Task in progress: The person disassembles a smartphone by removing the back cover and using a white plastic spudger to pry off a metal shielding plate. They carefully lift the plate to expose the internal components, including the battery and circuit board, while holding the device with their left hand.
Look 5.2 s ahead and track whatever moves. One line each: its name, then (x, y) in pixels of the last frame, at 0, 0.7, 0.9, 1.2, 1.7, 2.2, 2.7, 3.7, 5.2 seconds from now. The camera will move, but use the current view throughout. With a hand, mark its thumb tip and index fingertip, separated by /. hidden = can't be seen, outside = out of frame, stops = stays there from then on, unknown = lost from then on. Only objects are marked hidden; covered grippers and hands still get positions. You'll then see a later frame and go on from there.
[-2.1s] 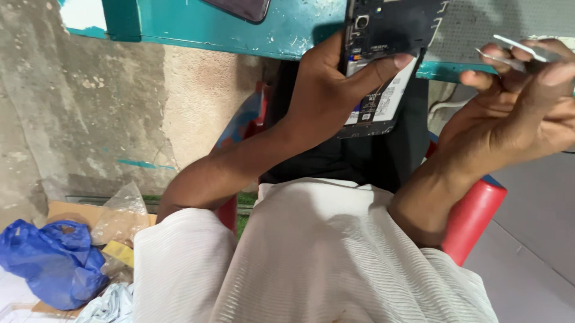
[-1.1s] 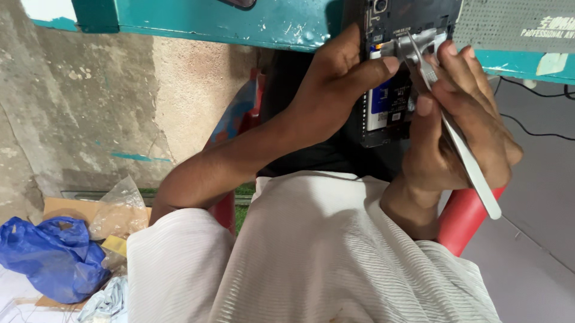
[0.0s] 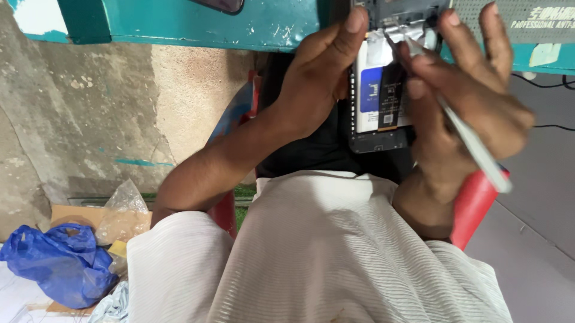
opened smartphone: (394, 54) (387, 43) (385, 43) (383, 42) (378, 39) (379, 40) (378, 45) (386, 34) (387, 39)
metal tweezers: (451, 115) (413, 110) (409, 108) (408, 111) (383, 96) (398, 94) (388, 93) (417, 130) (441, 147)
black shielding plate: (402, 11) (394, 1) outside outside outside outside outside outside (362, 16)
left hand: (351, 25)/(381, 61) outside/(392, 17) (326, 3)/(406, 19) outside/(408, 20) (324, 0)/(400, 27) outside/(404, 22) outside/(402, 25) (334, 32)/(401, 19) (375, 100)/(351, 6)
right hand: (411, 70)/(418, 60) (403, 112)/(396, 48) (393, 106)/(403, 56) (385, 107)/(397, 76) (358, 111)/(389, 63) (380, 94)/(376, 94) (371, 88)/(369, 86) (396, 124)/(411, 114) (415, 148)/(438, 145)

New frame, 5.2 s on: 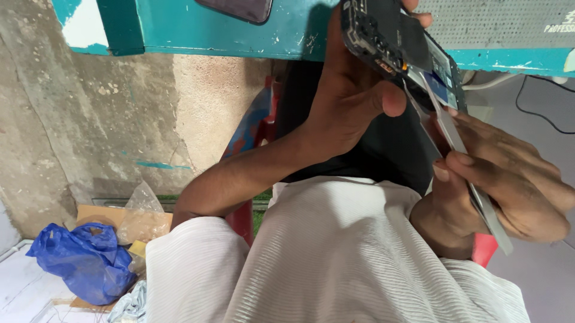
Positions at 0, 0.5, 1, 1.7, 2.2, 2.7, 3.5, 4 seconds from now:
opened smartphone: (406, 50) (412, 50) (420, 46) (408, 41) (415, 46) (427, 49) (412, 35) (414, 34)
metal tweezers: (460, 157) (461, 161) (431, 149) (551, 144) (556, 126) (520, 134) (460, 148) (457, 146)
black shielding plate: (381, 29) (379, 33) (380, 26) (369, 27) (371, 31) (376, 44) (373, 28) (376, 27)
left hand: (392, 110)/(370, 19) (410, 112)/(377, 14) (410, 87)/(385, 26) (404, 96)/(379, 13) (398, 100)/(386, 18) (404, 115)/(365, 4) (414, 76)/(371, 7) (415, 74)/(373, 14)
right hand: (433, 158)/(457, 155) (436, 154)/(453, 155) (407, 146)/(418, 151) (524, 156)/(545, 132) (534, 114)/(556, 90) unknown

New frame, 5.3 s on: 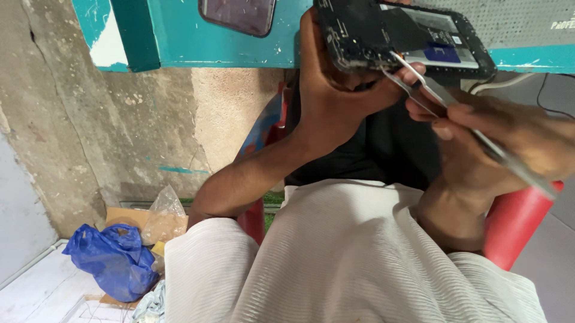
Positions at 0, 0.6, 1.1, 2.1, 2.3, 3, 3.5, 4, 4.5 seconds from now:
metal tweezers: (469, 124) (456, 125) (432, 134) (446, 153) (441, 150) (404, 144) (380, 134) (384, 109) (555, 5)
black shielding plate: (359, 31) (365, 34) (366, 32) (370, 31) (367, 33) (361, 30) (362, 26) (356, 30) (371, 31)
left hand: (407, 78)/(361, 26) (408, 88)/(368, 28) (411, 82)/(369, 25) (424, 82)/(371, 22) (420, 79)/(366, 24) (416, 73)/(364, 29) (417, 68)/(370, 27) (412, 70)/(363, 22) (421, 84)/(372, 5)
right hand: (438, 121)/(451, 102) (436, 123)/(452, 109) (403, 125)/(422, 129) (413, 152)/(432, 142) (409, 140)/(430, 133) (381, 135)/(398, 133) (363, 124)/(372, 130) (377, 111)/(383, 114) outside

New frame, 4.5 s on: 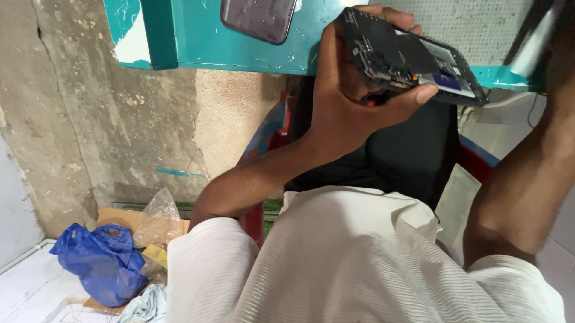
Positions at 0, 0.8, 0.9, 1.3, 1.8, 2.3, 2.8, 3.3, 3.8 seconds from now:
opened smartphone: (413, 58) (388, 64) (386, 64) (399, 73) (411, 76) (385, 84) (371, 88) (363, 85) (371, 93)
metal tweezers: (535, 40) (515, 30) stops
black shielding plate: (382, 47) (378, 61) (377, 61) (401, 62) (476, 2) (480, 2) (471, 7) (462, 7) (440, 9)
left hand: (424, 96)/(384, 25) (422, 119)/(376, 36) (423, 119)/(373, 35) (424, 127)/(372, 30) (412, 121)/(394, 21) (361, 121)/(397, 10) (333, 117)/(397, 14) (324, 117)/(399, 7) (328, 130)/(411, 16)
right hand: (559, 60)/(563, 56) (404, 86)/(408, 77) (407, 85)/(409, 77) (460, 64)/(462, 55) outside outside outside outside (462, 45)/(456, 23)

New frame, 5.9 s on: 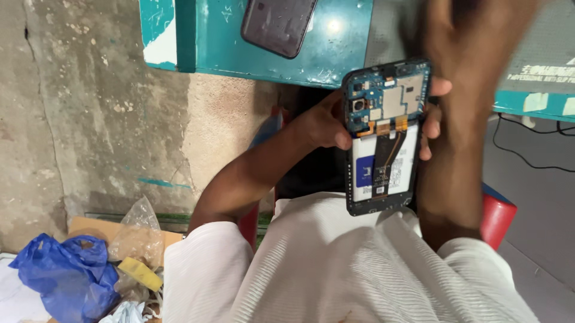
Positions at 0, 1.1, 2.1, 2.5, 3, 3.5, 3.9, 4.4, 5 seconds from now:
opened smartphone: (385, 135) (445, 53) (448, 51) (453, 36) (446, 28) (447, 23) (441, 27) (427, 36) (422, 41)
left hand: (342, 140)/(387, 101) (435, 91)/(436, 16) (409, 92)/(415, 19) (424, 92)/(404, 9) (420, 84)/(403, 6) (410, 79)/(410, 21) (404, 88)/(412, 21) stops
right hand: (435, 14)/outside outside (475, 68)/(491, 57) (443, 53)/(447, 41) (439, 55)/(441, 41) (438, 53)/(438, 39) (439, 53)/(439, 36) (448, 32)/(449, 17) (443, 32)/(444, 21)

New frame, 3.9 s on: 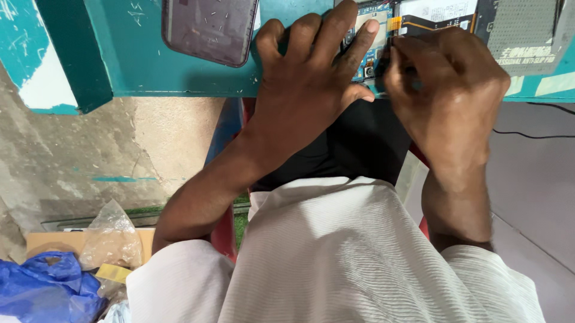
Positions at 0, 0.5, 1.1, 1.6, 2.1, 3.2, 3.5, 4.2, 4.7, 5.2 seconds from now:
opened smartphone: (409, 27) (390, 38) (384, 46) (374, 41) (386, 41) (382, 46) (378, 46) (398, 42) (422, 46) (420, 54)
left hand: (366, 103)/(369, 23) (365, 102)/(365, 29) (365, 100)/(367, 27) (366, 98)/(366, 25) (367, 101)/(366, 29) (365, 101)/(367, 27) (366, 98)/(365, 28) (367, 102)/(366, 28) (372, 96)/(369, 18) (354, 44)/(373, 7)
right hand: (406, 63)/(404, 44) (416, 42)/(416, 24) (409, 41)/(410, 28) (407, 40)/(408, 28) (405, 41)/(408, 24) (405, 41)/(408, 32) (404, 42)/(406, 40) (423, 33)/(422, 26) (416, 96)/(509, 5) (539, 40)/outside

